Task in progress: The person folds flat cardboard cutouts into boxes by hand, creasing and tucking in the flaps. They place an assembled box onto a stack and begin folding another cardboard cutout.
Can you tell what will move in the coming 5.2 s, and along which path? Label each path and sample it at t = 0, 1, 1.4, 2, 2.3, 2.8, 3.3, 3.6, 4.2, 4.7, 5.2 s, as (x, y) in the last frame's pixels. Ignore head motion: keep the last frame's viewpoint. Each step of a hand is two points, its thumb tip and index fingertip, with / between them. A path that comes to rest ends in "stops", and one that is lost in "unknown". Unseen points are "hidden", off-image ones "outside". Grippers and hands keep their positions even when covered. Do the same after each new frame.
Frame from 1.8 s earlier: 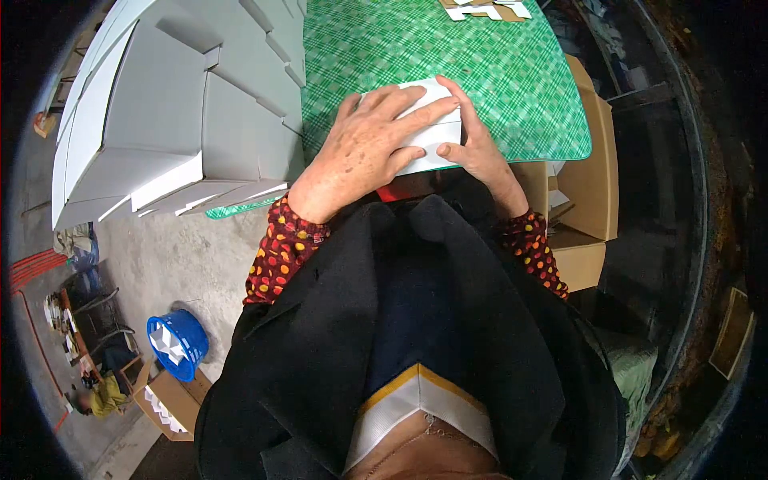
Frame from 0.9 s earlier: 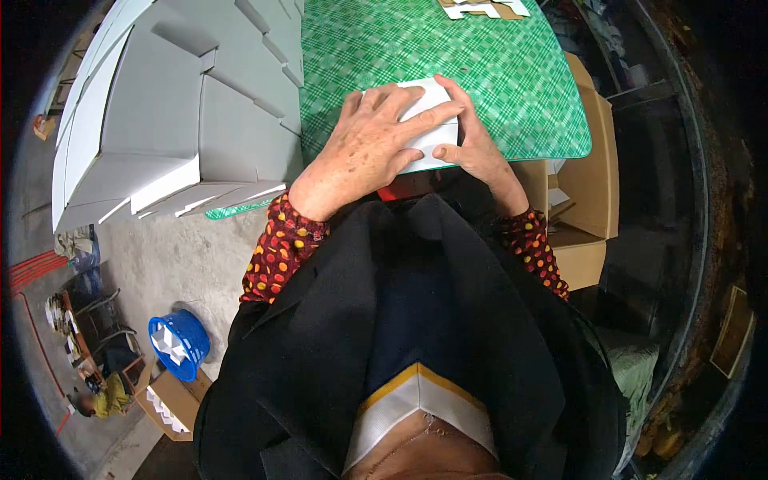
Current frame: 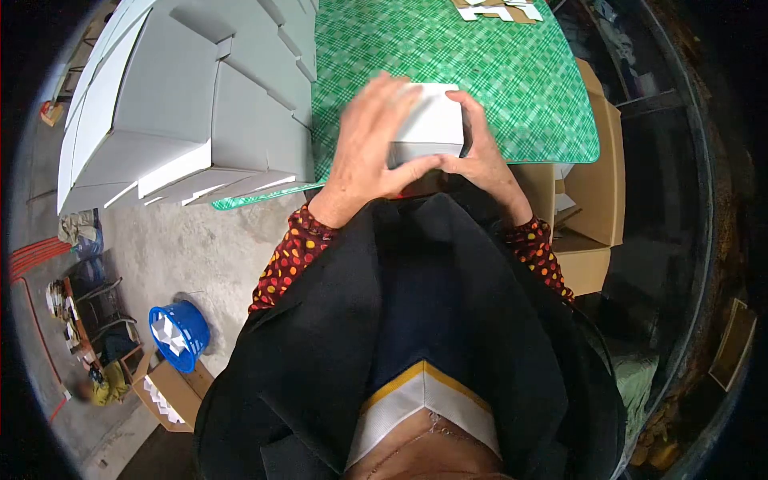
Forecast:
assembled white cardboard box: (422, 125) (445, 45) outside hidden hidden hidden hidden hidden hidden hidden hidden
white and brown foldable cardboard box cutout: hidden outside outside outside outside outside outside outside (443, 3) (473, 55) (423, 101)
left hand: (429, 160)/(430, 95) (364, 121)/(365, 103) (390, 134)/(393, 123) (394, 160)/(398, 133) (397, 177)/(402, 140) (395, 149)/(399, 135) (390, 130)/(398, 122) (391, 131)/(396, 124) (385, 128)/(389, 119) (390, 123)/(379, 97) (386, 119)/(368, 92)
right hand: (429, 169)/(444, 98) (458, 87)/(493, 28) outside unknown

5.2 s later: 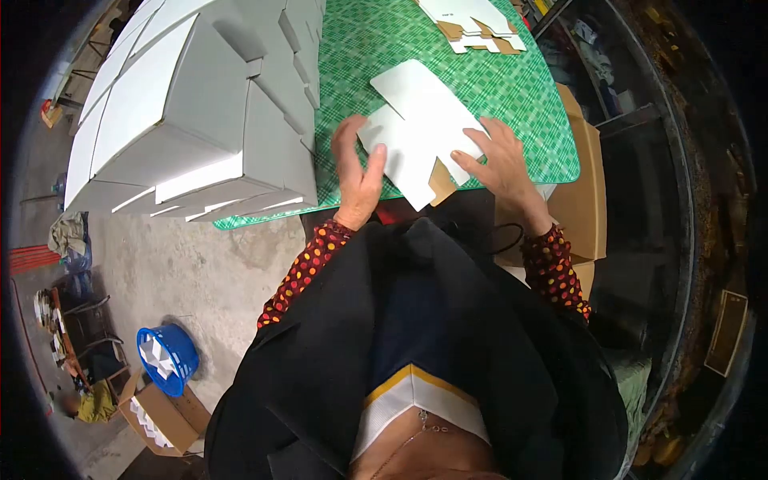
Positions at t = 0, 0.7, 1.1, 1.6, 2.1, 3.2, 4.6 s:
white and brown foldable cardboard box cutout: (422, 130) (411, 123) (414, 120) (422, 111) (424, 123) (448, 131) (444, 138)
left hand: (388, 146)/(373, 121) (425, 184)/(428, 148) (429, 184)/(430, 146) (437, 201)/(429, 140) (440, 199)/(419, 135) (449, 174)/(440, 124) (423, 187)/(403, 139)
right hand: (459, 152)/(469, 122) (414, 121)/(406, 87) (356, 105)/(352, 75) (390, 77)/(392, 47) (425, 179)/(428, 133) (496, 94)/(496, 90) (469, 122)/(473, 92)

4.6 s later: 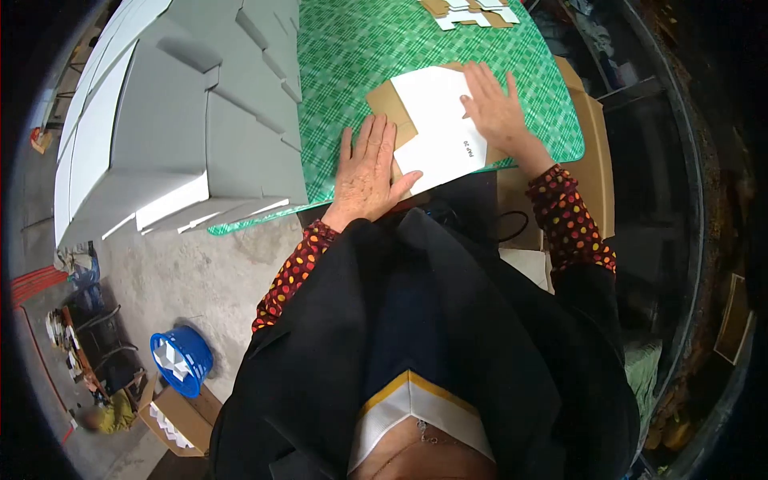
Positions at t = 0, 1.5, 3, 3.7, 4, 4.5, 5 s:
white and brown foldable cardboard box cutout: (432, 124) (449, 125) (442, 134) (445, 135) (444, 110) (423, 111) (406, 106)
left hand: (416, 175)/(390, 126) (393, 165)/(365, 115) (387, 122)/(402, 112) (411, 156)/(422, 123) (373, 158)/(343, 108) (419, 161)/(366, 90) (392, 149)/(350, 73)
right hand: (462, 102)/(464, 70) (462, 169)/(486, 119) (502, 142)/(507, 124) (499, 154)/(499, 141) (511, 149)/(514, 132) (465, 160)/(460, 140) (496, 160)/(485, 153)

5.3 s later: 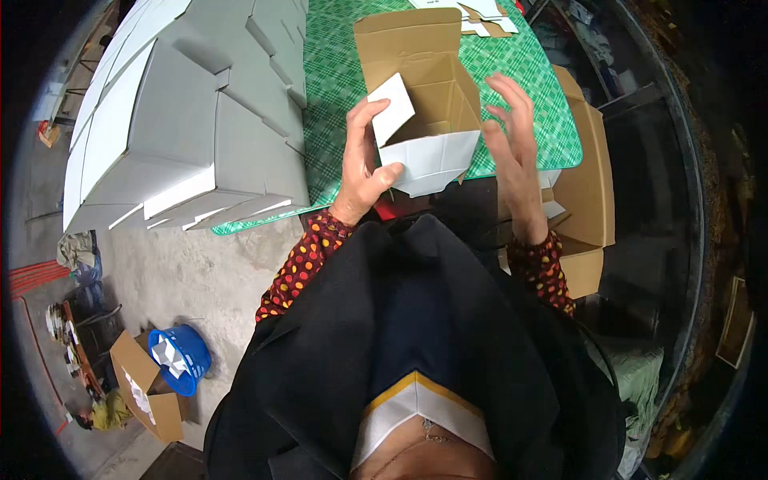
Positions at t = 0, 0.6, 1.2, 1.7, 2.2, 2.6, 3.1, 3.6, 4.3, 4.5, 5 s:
white and brown foldable cardboard box cutout: (425, 126) (422, 144) (421, 144) (420, 143) (420, 152) (423, 153) (421, 152) (422, 156) (424, 165) (426, 167) (427, 173)
left hand: (402, 172)/(386, 102) (407, 158)/(394, 116) (399, 144)/(393, 117) (399, 146)/(393, 117) (396, 139)/(387, 110) (402, 134)/(393, 108) (395, 117)/(396, 108) (400, 118)/(402, 113) (412, 149)/(391, 108) (424, 166)/(396, 110) (424, 176)/(402, 114)
right hand: (482, 120)/(484, 89) (447, 118)/(440, 118) (445, 111)/(433, 115) (447, 111)/(445, 102) (445, 115)/(439, 106) (450, 124)/(438, 110) (443, 131)/(436, 109) (446, 124)/(435, 112) (443, 137)/(433, 125) (447, 142)/(437, 122) (458, 149)/(437, 130)

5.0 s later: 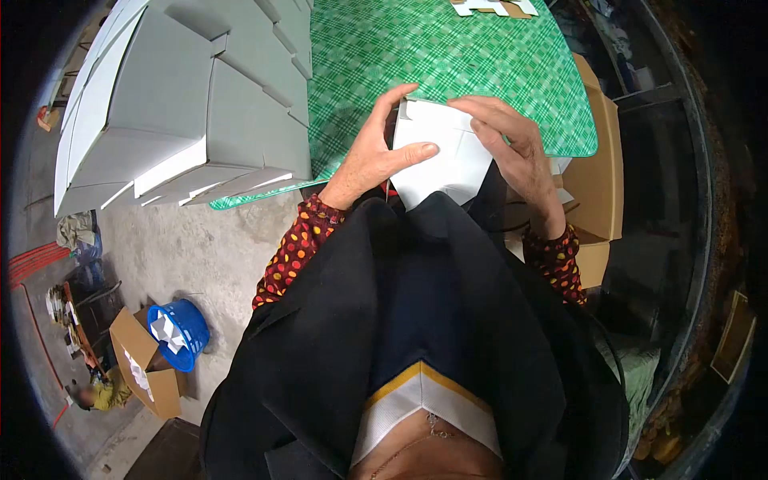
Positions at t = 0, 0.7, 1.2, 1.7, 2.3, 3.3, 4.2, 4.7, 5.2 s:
white and brown foldable cardboard box cutout: (439, 150) (437, 151) (438, 150) (442, 154) (441, 155) (438, 152) (431, 151) (440, 153) (440, 109)
left hand: (435, 153)/(415, 87) (434, 155)/(413, 87) (434, 152)/(413, 87) (433, 156)/(420, 97) (429, 147)/(419, 103) (416, 137)/(415, 102) (411, 136)/(415, 118) (415, 140)/(417, 119) (435, 137)/(416, 98)
right hand: (474, 127)/(453, 106) (471, 127)/(449, 108) (474, 128)/(453, 109) (476, 136)/(456, 122) (480, 136)/(460, 111) (481, 129)/(453, 119) (476, 137)/(447, 126) (488, 122)/(455, 118) (512, 95)/(474, 70)

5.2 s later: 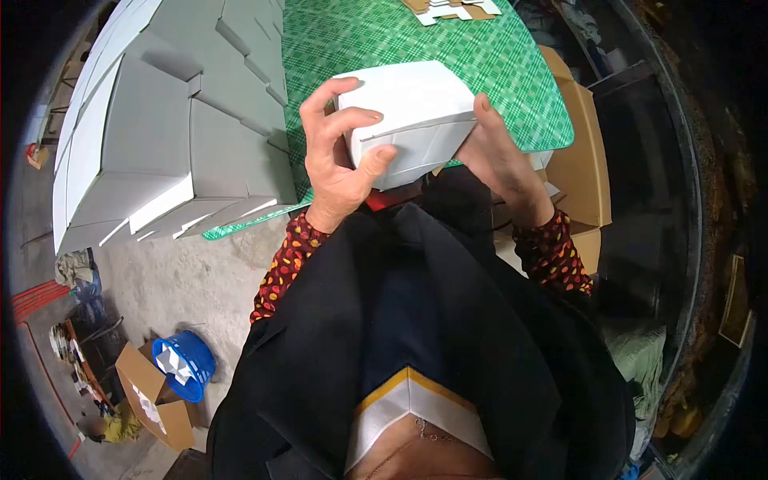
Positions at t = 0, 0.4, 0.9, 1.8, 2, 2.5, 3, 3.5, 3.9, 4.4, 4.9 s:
white and brown foldable cardboard box cutout: (406, 122) (403, 120) (392, 118) (400, 122) (396, 117) (402, 118) (404, 110) (397, 121) (406, 119) (401, 141) (404, 148)
left hand: (402, 151)/(380, 116) (410, 163)/(377, 118) (395, 160)/(367, 114) (417, 164)/(383, 93) (372, 143)/(326, 76) (363, 150)/(321, 81) (370, 135)/(337, 79) (401, 156)/(361, 84) (376, 143)/(355, 91) (362, 136)/(354, 105) (359, 143)/(356, 119)
right hand: (472, 99)/(438, 79) (463, 95)/(420, 77) (443, 101)/(413, 71) (406, 155)/(410, 75) (440, 149)/(450, 58) (442, 146)/(470, 89) (445, 133)/(462, 91) (413, 144)/(400, 127) (461, 149)/(458, 121) (451, 162)/(448, 148) (459, 177)/(454, 164)

